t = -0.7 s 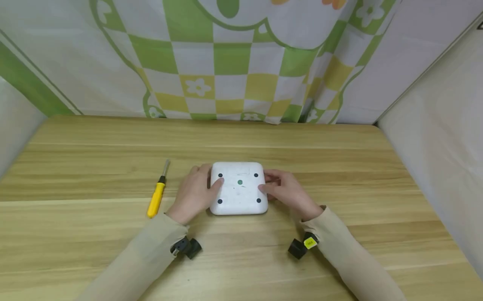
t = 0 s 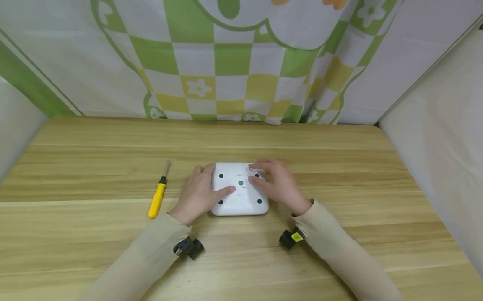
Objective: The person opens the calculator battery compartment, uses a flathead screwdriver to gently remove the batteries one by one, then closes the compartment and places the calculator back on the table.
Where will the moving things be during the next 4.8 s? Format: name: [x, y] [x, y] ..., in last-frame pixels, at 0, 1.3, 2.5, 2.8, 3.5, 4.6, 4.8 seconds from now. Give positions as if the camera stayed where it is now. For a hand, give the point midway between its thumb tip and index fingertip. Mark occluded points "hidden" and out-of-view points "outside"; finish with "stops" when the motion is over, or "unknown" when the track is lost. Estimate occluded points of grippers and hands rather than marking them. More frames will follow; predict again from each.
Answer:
right hand: [243, 172] [233, 172] [235, 173] [233, 172] [233, 166] stops

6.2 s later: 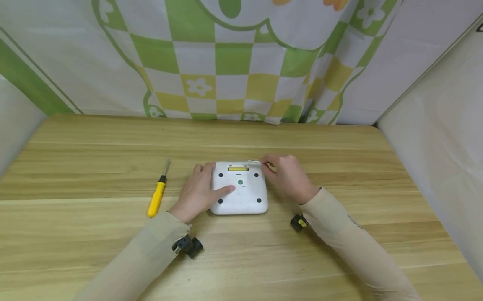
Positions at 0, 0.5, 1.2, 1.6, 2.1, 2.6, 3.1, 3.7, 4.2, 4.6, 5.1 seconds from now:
white battery cover: [255, 162] [262, 163] [273, 165] [278, 167] [280, 169] [280, 172] [281, 173] [281, 173] [281, 173] [285, 174] [285, 174]
right hand: [255, 163] [262, 165] [272, 167] [276, 169] [278, 172] [278, 176] [279, 177] [280, 177] [280, 177] [269, 172] [253, 178]

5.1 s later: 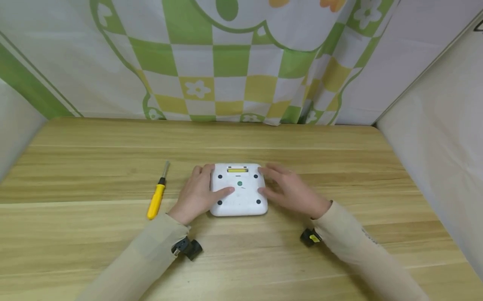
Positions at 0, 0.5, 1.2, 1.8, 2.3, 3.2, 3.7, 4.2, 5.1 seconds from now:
yellow-handled screwdriver: [158, 191] [158, 191] [158, 191] [158, 191] [158, 191] [166, 167] [163, 186] [167, 183] [194, 171]
left hand: [217, 176] [217, 176] [217, 176] [217, 179] [200, 181] [159, 184] [156, 188] [161, 186] [192, 172]
right hand: [252, 179] [245, 184] stops

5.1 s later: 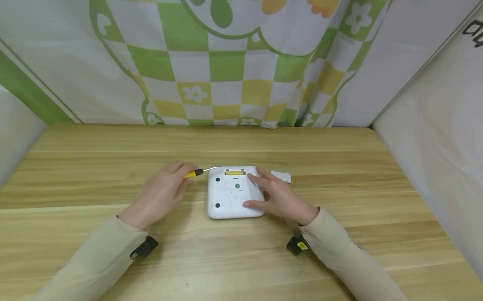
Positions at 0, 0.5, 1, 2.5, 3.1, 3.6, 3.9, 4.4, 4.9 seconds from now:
yellow-handled screwdriver: [192, 174] [198, 175] [205, 170] hidden [199, 164] [195, 169] stops
left hand: [189, 174] [195, 174] [193, 170] [208, 166] [197, 164] [193, 168] stops

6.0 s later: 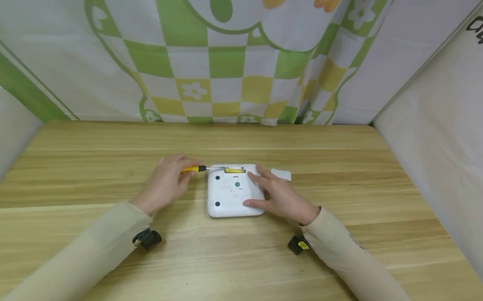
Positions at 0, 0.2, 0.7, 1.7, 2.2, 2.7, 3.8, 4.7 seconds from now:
yellow-handled screwdriver: [193, 169] [193, 169] [190, 173] [204, 173] [212, 173] [210, 171] [192, 177] [174, 190]
yellow battery: [235, 171] [235, 170] [235, 170] [233, 170] [234, 169] [235, 162] [239, 124] [239, 124]
left hand: [193, 168] [192, 168] [189, 172] [201, 174] [207, 173] [206, 171] [189, 175] [174, 185]

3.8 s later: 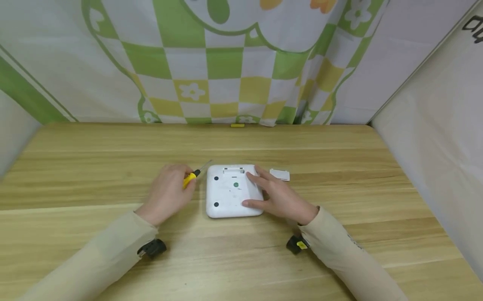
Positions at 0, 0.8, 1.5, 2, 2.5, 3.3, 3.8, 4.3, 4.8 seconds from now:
yellow-handled screwdriver: [190, 178] [173, 191] [160, 191] stops
left hand: [188, 176] [173, 186] [158, 191] [156, 190] [158, 188] [189, 180] [216, 185] [220, 187] [220, 187]

